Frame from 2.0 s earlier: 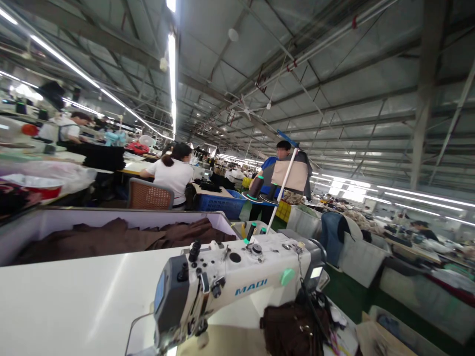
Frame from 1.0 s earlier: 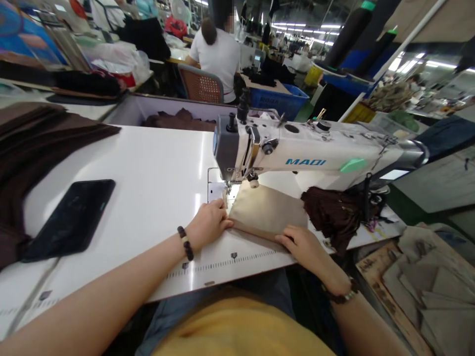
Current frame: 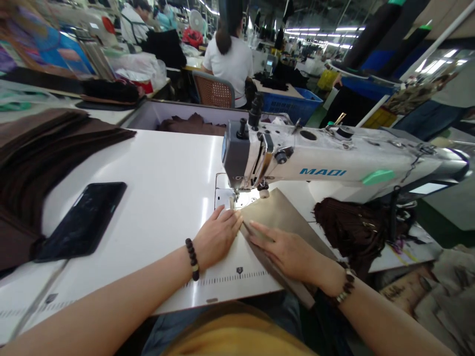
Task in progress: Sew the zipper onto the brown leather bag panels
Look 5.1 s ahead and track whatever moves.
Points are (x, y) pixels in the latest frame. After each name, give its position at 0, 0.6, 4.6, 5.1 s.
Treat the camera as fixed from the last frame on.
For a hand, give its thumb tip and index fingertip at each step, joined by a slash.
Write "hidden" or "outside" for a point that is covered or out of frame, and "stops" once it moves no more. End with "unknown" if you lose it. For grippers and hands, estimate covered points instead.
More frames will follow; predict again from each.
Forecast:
beige fabric pocket lining: (284, 234) (276, 248) (265, 239) (265, 239)
left hand: (236, 229)/(244, 219) (239, 224)/(238, 208) unknown
right hand: (267, 248)/(250, 238) (247, 235)/(239, 219) (390, 234)/(377, 227) (376, 227)/(361, 223)

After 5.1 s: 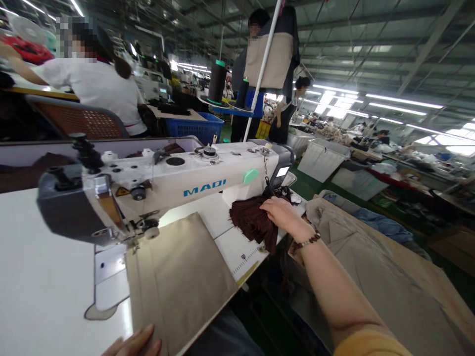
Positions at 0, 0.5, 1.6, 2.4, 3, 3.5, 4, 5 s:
beige fabric pocket lining: (180, 281) (180, 281) (188, 279) (196, 290) (200, 295) (198, 289) (196, 277) (188, 281)
brown zipper with brass slider: hidden (269, 225) (153, 305) (155, 329) (159, 341) (161, 328) (163, 311) (157, 311)
right hand: (269, 211)/(261, 213) (268, 202)/(262, 201) (147, 281)/(137, 263) (154, 297)/(139, 286) (157, 310)/(137, 295) (157, 300)/(138, 285) (157, 286)/(141, 272) (156, 283)/(141, 275)

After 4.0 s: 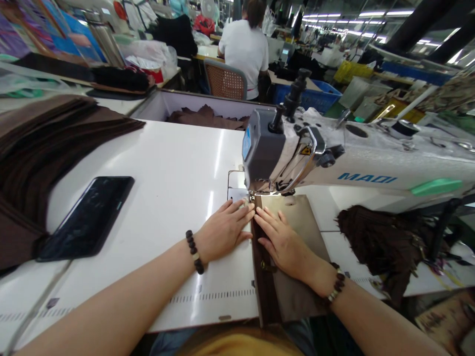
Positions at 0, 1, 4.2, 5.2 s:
beige fabric pocket lining: (292, 252) (295, 263) (290, 263) (290, 263)
left hand: (252, 234)/(256, 212) (275, 341)/(280, 326) outside/(4, 222) (153, 194)/(169, 186)

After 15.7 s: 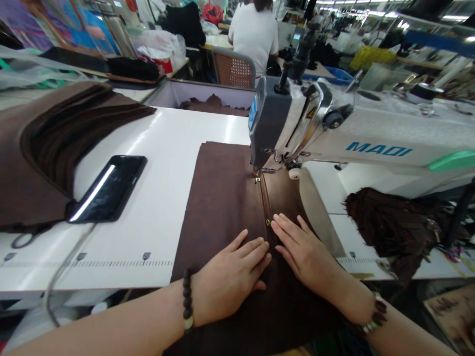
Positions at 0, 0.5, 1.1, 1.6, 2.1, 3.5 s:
beige fabric pocket lining: (319, 213) (315, 204) (309, 192) (307, 185) stops
brown zipper with brass slider: (266, 210) (266, 199) (264, 191) (260, 186) stops
brown leather panel with slot: (254, 247) (251, 237) (244, 213) (240, 193) (241, 189) (240, 183)
left hand: (268, 283)/(271, 257) (263, 260)/(268, 240) (259, 231)/(265, 216) (255, 207)/(262, 198) (258, 214)/(263, 199) (261, 209)/(263, 194)
right hand: (281, 244)/(270, 225) (275, 229)/(268, 210) (270, 205)/(265, 190) (266, 189)/(263, 179) (266, 185)/(263, 181) (268, 181)/(265, 185)

